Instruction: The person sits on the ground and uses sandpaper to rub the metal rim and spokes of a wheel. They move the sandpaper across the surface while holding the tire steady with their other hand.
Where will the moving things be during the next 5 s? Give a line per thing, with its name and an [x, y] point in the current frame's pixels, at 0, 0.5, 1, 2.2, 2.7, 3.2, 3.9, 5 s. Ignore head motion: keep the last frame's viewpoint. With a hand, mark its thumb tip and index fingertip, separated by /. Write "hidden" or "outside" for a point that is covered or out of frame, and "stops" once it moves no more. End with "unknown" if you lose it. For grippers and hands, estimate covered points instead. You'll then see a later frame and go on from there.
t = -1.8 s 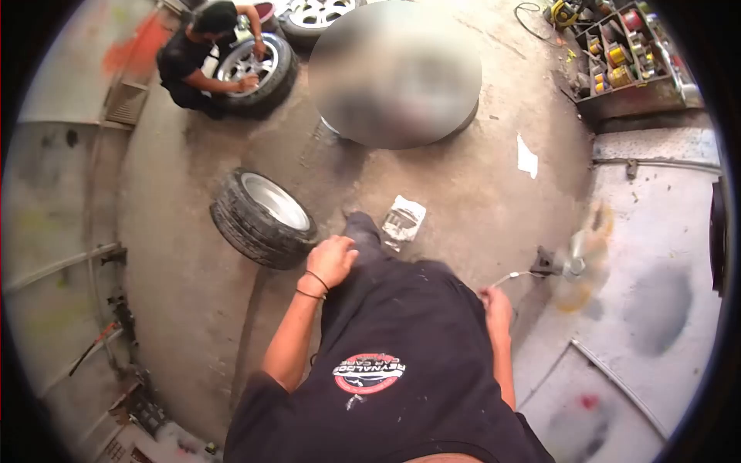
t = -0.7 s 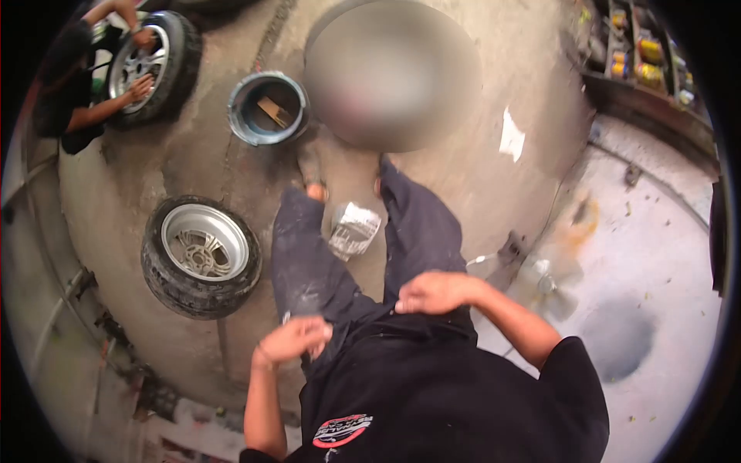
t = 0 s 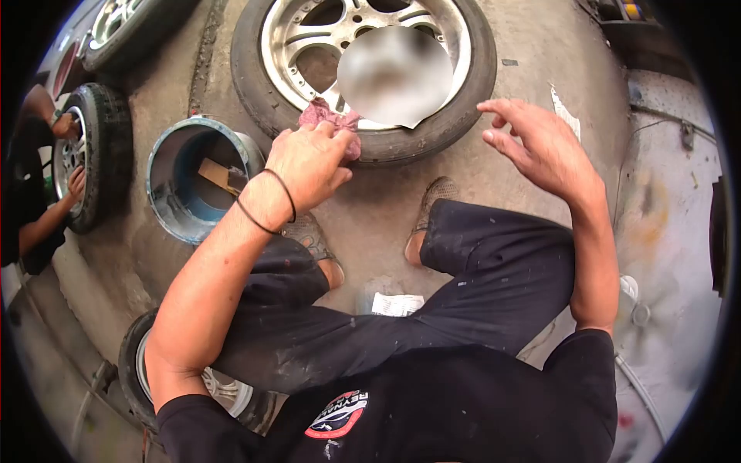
pink rag: [330, 125] [321, 106] [197, 149] [209, 166] stops
gray sandpaper sheet: [405, 118] [405, 118] [405, 118] [405, 118] [405, 118] [401, 107] [414, 22] [461, 38]
left hand: [342, 172]/[346, 138] [353, 131]/[348, 119] [192, 145]/[187, 143] [255, 288]/[272, 279] unknown
right hand: [493, 136]/[491, 112] [521, 211]/[519, 174] [541, 236]/[523, 232] [528, 203]/[529, 196] [513, 77]/[504, 47] [441, 120]/[421, 92] [466, 13]/[454, 25] [467, 34]/[465, 38]

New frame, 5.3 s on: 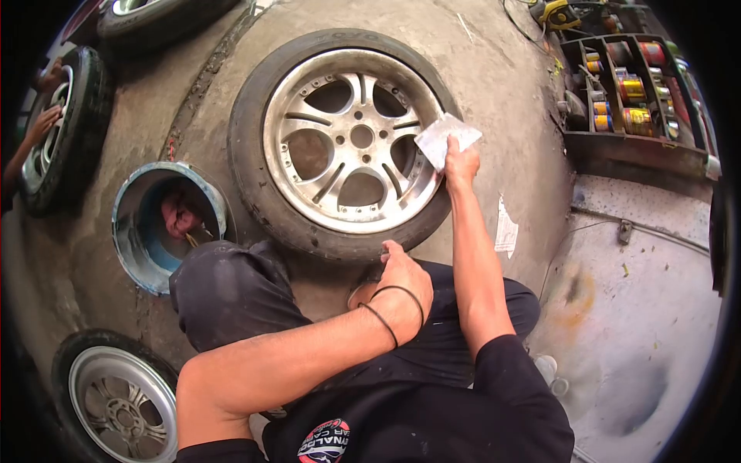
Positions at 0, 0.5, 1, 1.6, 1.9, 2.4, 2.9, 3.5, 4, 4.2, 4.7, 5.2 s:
gray sandpaper sheet: [446, 140] [447, 127] [442, 101] [458, 137] [451, 116] [437, 93] [426, 86] [434, 108] [410, 149] [390, 159] [392, 144] [378, 147]
left hand: [400, 303]/[402, 280] [391, 309]/[399, 280] [392, 296]/[402, 268] [384, 263]/[380, 251] [375, 276]/[371, 267] [387, 262]/[387, 244] [402, 277]/[396, 265] [395, 271]/[387, 259] [391, 292]/[386, 274] [382, 311]/[378, 295] [374, 309]/[372, 297] [378, 318]/[376, 303]
right hand: [452, 135]/[452, 141] [451, 119]/[457, 129] [445, 92]/[451, 92] [459, 126]/[456, 130] [449, 106]/[450, 110] [439, 79]/[442, 87] [428, 88]/[422, 72] [439, 106]/[438, 92] [415, 141]/[418, 136] [396, 153]/[403, 148] [399, 137]/[406, 134] [382, 138]/[384, 135]

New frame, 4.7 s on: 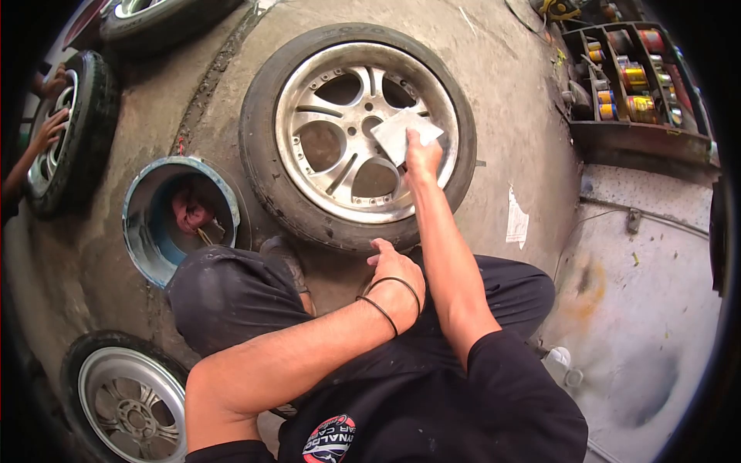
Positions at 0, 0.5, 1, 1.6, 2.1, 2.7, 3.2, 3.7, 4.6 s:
gray sandpaper sheet: [404, 134] [390, 137] [386, 119] [407, 129] [401, 124] [372, 115] [386, 131] [438, 122] [402, 146]
left hand: [392, 297]/[390, 286] [396, 306]/[393, 292] [391, 305]/[388, 290] [391, 292]/[389, 276] [397, 299]/[392, 286] [397, 299]/[393, 283] [404, 308]/[403, 291] [397, 299]/[389, 286] [401, 302]/[393, 288]
right hand: [410, 127]/[416, 125] [394, 128]/[395, 125] [388, 109]/[401, 124] [404, 117]/[409, 113] [393, 114]/[405, 111] [369, 107]/[389, 101] [377, 126]/[398, 122] [444, 129]/[441, 119] [402, 157]/[399, 139]

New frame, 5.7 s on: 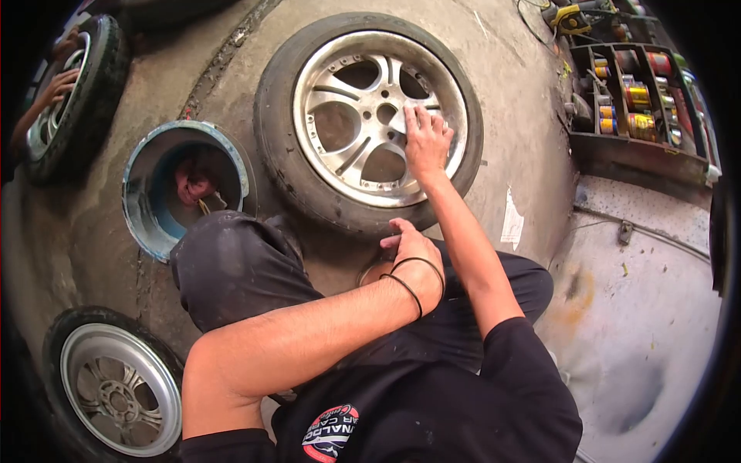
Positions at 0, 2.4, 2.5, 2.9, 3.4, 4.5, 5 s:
gray sandpaper sheet: [403, 119] hidden [416, 77] [425, 71] [396, 56] [368, 50] [359, 55]

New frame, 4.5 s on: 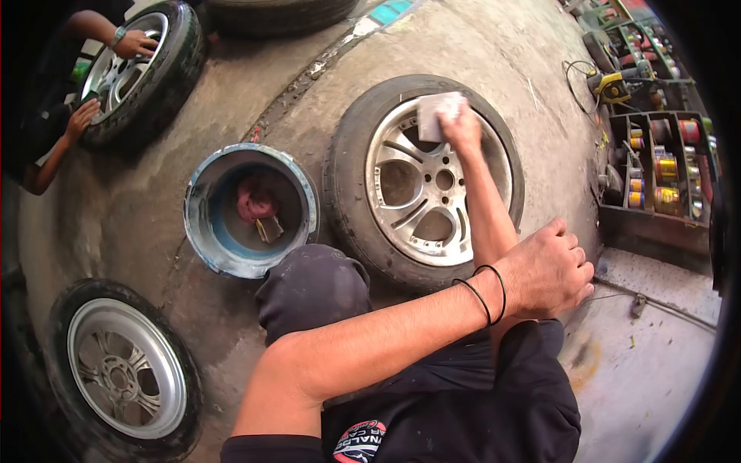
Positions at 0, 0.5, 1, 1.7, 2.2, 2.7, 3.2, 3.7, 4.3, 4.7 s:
gray sandpaper sheet: [438, 116] [430, 120] [440, 129] [491, 209] [474, 196] [475, 195] [473, 186] [449, 177] [446, 172] [443, 171]
left hand: [585, 292]/[570, 279] [584, 296]/[568, 282] [561, 292]/[549, 281] [449, 340]/[449, 327] [441, 350]/[445, 336] [442, 344]/[445, 327] [447, 344]/[448, 328] [442, 346]/[443, 332] stops
right hand: [440, 112]/[465, 99] [430, 117]/[450, 103] [440, 126]/[463, 114] [492, 210]/[507, 203] [474, 213]/[476, 194] [476, 208]/[481, 191] [469, 199]/[474, 180] [460, 193]/[457, 170] [457, 189]/[453, 163] [450, 188]/[448, 161]

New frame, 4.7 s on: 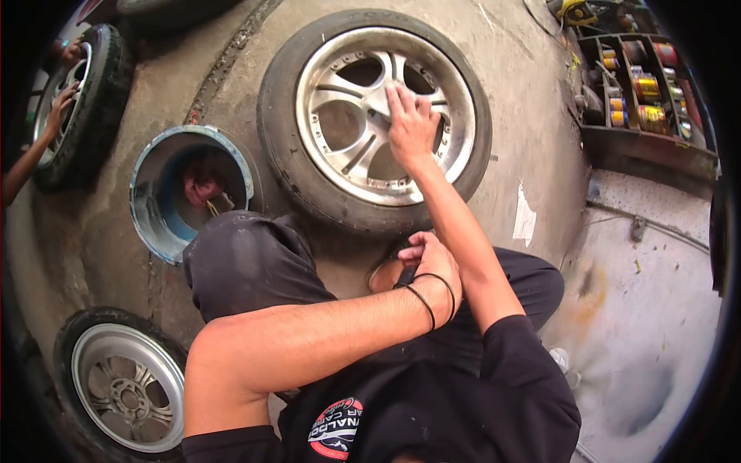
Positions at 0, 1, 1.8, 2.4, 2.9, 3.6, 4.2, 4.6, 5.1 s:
gray sandpaper sheet: [386, 101] [383, 94] [394, 92] [397, 83] [406, 58] [417, 49] [408, 45] [416, 43] [385, 40]
left hand: [419, 293]/[414, 278] [407, 302]/[408, 284] [403, 302]/[407, 280] [402, 302]/[406, 282] [410, 300]/[411, 280] [414, 292]/[415, 270] [419, 280]/[414, 264] [332, 46]/[324, 52] [257, 69]/[235, 78]
right hand: [398, 117]/[389, 89] [397, 111]/[389, 82] [411, 106]/[400, 82] [412, 101]/[400, 77] [421, 69]/[402, 52] [426, 54]/[427, 42] [418, 48]/[416, 35] [429, 49]/[424, 41] [400, 42]/[403, 40]

